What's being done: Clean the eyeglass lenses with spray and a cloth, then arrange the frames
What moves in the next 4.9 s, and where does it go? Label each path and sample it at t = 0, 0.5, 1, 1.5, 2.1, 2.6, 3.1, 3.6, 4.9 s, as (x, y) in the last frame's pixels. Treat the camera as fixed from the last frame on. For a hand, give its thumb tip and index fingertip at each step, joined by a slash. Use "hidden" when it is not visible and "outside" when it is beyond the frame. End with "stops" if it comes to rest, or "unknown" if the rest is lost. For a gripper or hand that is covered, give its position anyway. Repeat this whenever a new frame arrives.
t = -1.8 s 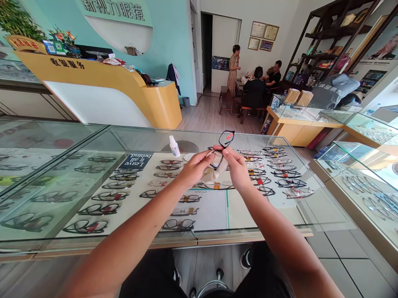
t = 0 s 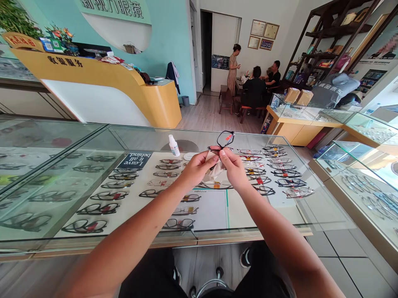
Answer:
black-framed eyeglasses with red tag: (221, 149) (219, 151) (238, 140) (234, 142) (230, 143) (221, 149) (216, 149) (213, 149) (220, 147)
beige cleaning cloth: (214, 167) (213, 169) (206, 154) (173, 151) (185, 175) (179, 177) (170, 179) stops
left hand: (222, 159)/(220, 160) (214, 153)/(217, 157) (193, 137)/(194, 141) (146, 129)/(149, 138) (190, 152)/(193, 157) (211, 157)/(208, 139) (213, 158)/(215, 159) (210, 159)/(210, 160) (205, 152)/(203, 158)
right hand: (220, 149)/(214, 161) (219, 151)/(216, 164) (241, 139)/(230, 139) (239, 141)/(227, 145) (234, 142)/(224, 151) (227, 150)/(224, 164) (222, 154)/(220, 165) (218, 158)/(216, 166) (226, 149)/(219, 161)

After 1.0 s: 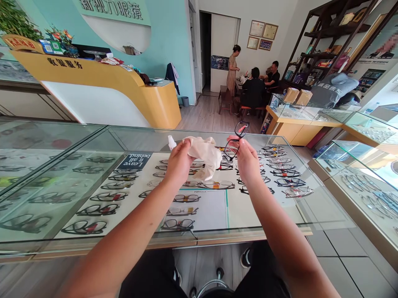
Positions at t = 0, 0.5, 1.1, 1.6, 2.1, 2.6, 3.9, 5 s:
black-framed eyeglasses with red tag: (237, 140) (233, 142) (229, 143) (220, 150) (215, 149) (212, 150) (219, 148) (219, 153)
beige cleaning cloth: (205, 155) (173, 152) (185, 176) stops
left hand: (192, 137)/(194, 142) (145, 130)/(148, 139) (189, 153)/(192, 157) (210, 158)/(207, 139) (212, 158)/(214, 159) (209, 159)/(209, 161) (204, 153)/(203, 158) (209, 159)/(203, 151)
right hand: (240, 139)/(229, 140) (238, 141)/(226, 146) (233, 143)/(223, 151) (226, 150)/(223, 165) (221, 154)/(219, 165) (217, 158)/(215, 166) (225, 150)/(218, 161) (224, 152)/(221, 166)

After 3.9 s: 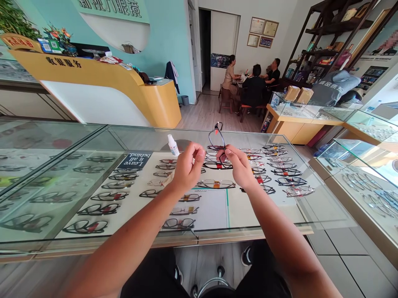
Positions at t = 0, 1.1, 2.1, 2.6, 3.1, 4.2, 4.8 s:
black-framed eyeglasses with red tag: (220, 147) (219, 152) (215, 152) (203, 141) (212, 84) (214, 81) (216, 83)
left hand: (204, 152)/(203, 157) (209, 158)/(202, 150) (214, 157)/(205, 136) (199, 146)/(182, 126) (206, 101)/(167, 51) (203, 102)/(167, 59) (205, 102)/(172, 62)
right hand: (225, 149)/(218, 161) (224, 151)/(222, 166) (226, 148)/(221, 160) (215, 157)/(229, 142) (228, 109)/(259, 77) (235, 102)/(253, 65) (234, 104)/(250, 71)

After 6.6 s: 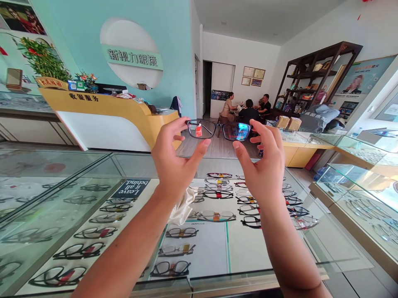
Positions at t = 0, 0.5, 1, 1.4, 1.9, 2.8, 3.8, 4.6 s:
black-framed eyeglasses with red tag: (219, 129) (217, 130) (207, 133) (203, 169) (209, 178) (222, 198) (219, 190) (218, 186)
left hand: (210, 142)/(189, 118) (212, 144)/(190, 118) (207, 141)/(183, 115) (201, 172)/(180, 152) (207, 181)/(194, 162) (219, 200)/(215, 176) (214, 192)/(211, 173) (217, 188)/(214, 193)
right hand: (238, 143)/(246, 120) (237, 143)/(245, 121) (228, 148)/(237, 127) (229, 168)/(230, 159) (227, 185)/(222, 175) (238, 173)/(233, 177) (219, 192)/(219, 196) (217, 191)/(219, 185)

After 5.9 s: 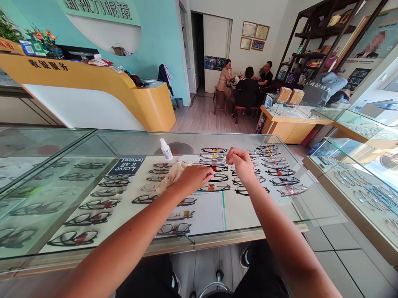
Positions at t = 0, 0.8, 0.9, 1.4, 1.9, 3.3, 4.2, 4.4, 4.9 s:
black-framed eyeglasses with red tag: (218, 168) (215, 165) (214, 161) (215, 154) (209, 159) (201, 157) (183, 146) (198, 154) (203, 157)
left hand: (212, 176)/(211, 178) (213, 167)/(217, 168) (212, 163)/(215, 163) (208, 162)/(215, 158) (208, 162)/(207, 159) (205, 159)/(202, 158) (189, 146)/(187, 150) (205, 158)/(201, 156) (212, 165)/(206, 163)
right hand: (230, 160)/(233, 163) (232, 161)/(234, 164) (233, 160)/(236, 164) (212, 162)/(217, 166) (211, 167)/(217, 170) (227, 153)/(226, 143) (211, 164)/(216, 163) (205, 170)/(208, 157) (206, 173)/(204, 163)

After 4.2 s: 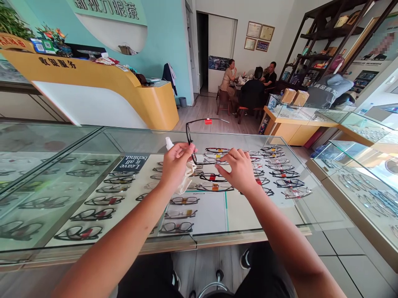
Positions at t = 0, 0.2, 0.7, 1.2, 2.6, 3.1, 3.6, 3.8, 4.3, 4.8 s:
black-framed eyeglasses with red tag: (192, 146) (206, 154) (212, 157) (217, 157) (220, 156) (211, 162) (219, 155) (223, 153) stops
small white spray bottle: (169, 145) (169, 145) (169, 145) hidden (189, 160) (194, 163) (199, 165) (202, 168) (185, 153) (172, 143)
left hand: (195, 145)/(192, 149) (210, 157)/(206, 156) (217, 165)/(211, 162) (193, 148)/(189, 142) (181, 139)/(190, 163) unknown
right hand: (215, 164)/(221, 163) (210, 170)/(213, 157) (211, 172)/(208, 163) (212, 167)/(211, 159) (219, 160)/(214, 165) (214, 165)/(211, 177) (220, 157)/(212, 165) (225, 153)/(214, 159) (223, 155)/(213, 161) (226, 153)/(215, 159)

